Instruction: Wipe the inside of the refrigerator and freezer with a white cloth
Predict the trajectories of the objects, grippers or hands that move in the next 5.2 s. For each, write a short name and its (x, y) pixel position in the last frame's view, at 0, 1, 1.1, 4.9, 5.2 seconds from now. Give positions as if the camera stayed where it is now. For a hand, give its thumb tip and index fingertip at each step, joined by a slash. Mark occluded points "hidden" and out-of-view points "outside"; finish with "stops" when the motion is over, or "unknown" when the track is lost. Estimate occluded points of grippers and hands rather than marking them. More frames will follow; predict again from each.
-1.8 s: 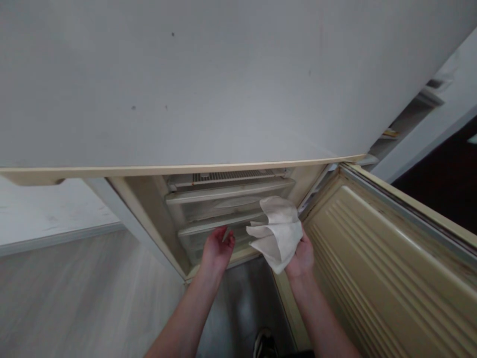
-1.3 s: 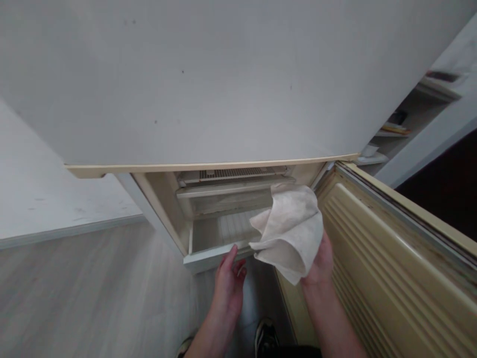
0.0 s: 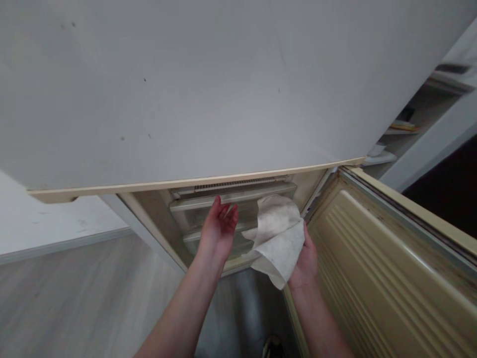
white cloth: (278, 239) (313, 253) (313, 254) hidden hidden
shallow white freezer drawer: (231, 206) (220, 229) (219, 229) (221, 247) (223, 243)
left hand: (219, 200)/(223, 204) (227, 259)/(230, 250) (227, 260)/(230, 250) (223, 287)/(240, 297) (225, 290)/(243, 297)
right hand: (297, 223)/(287, 216) (327, 219)/(313, 222) (328, 222)/(316, 224) unknown

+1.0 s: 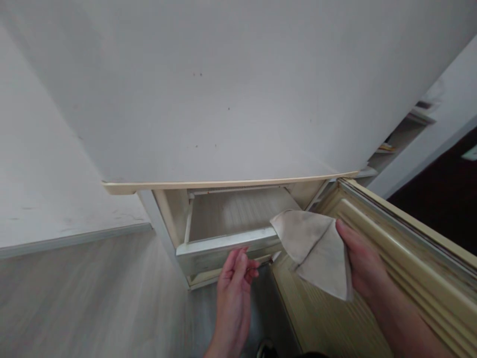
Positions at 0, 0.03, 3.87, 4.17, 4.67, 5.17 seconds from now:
white cloth: (317, 249) (316, 250) hidden hidden (260, 197) (235, 197)
shallow white freezer drawer: (235, 227) (234, 226) (235, 243) stops
left hand: (244, 254)/(242, 246) (243, 254)/(242, 246) (241, 278)/(254, 288) (241, 281)/(255, 289) (242, 278)/(253, 285) (241, 278)/(252, 285)

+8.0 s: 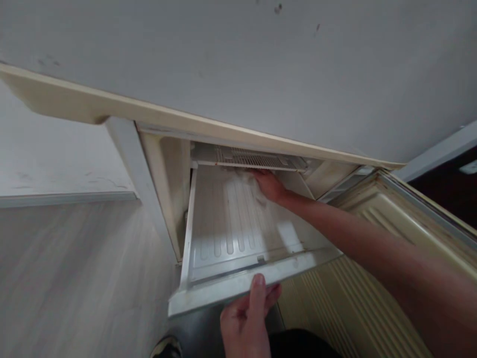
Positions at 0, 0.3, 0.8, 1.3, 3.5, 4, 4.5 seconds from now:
white cloth: (250, 182) (244, 181) (253, 254) hidden (285, 241) (288, 242) (292, 243)
left hand: (264, 274)/(270, 281) (265, 276)/(270, 282) (260, 272)/(268, 278) (265, 274)/(270, 282) (265, 274)/(271, 275) (264, 271)/(268, 271) (265, 273)/(270, 277)
right hand: (260, 180)/(246, 176) (252, 184)/(241, 186) (280, 247)/(270, 255) unknown

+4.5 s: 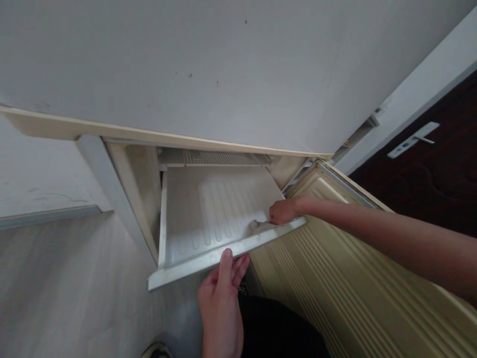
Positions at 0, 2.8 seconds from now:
white cloth: (260, 227) (283, 268)
shallow white freezer drawer: (220, 217) (214, 184)
left hand: (230, 248)/(238, 253) (212, 265)/(216, 267)
right hand: (271, 224)/(276, 227) (284, 244)/(277, 248)

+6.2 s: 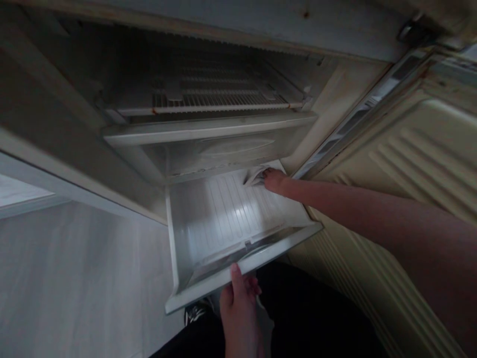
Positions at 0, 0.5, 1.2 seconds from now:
white cloth: (256, 176) (237, 200) (195, 255)

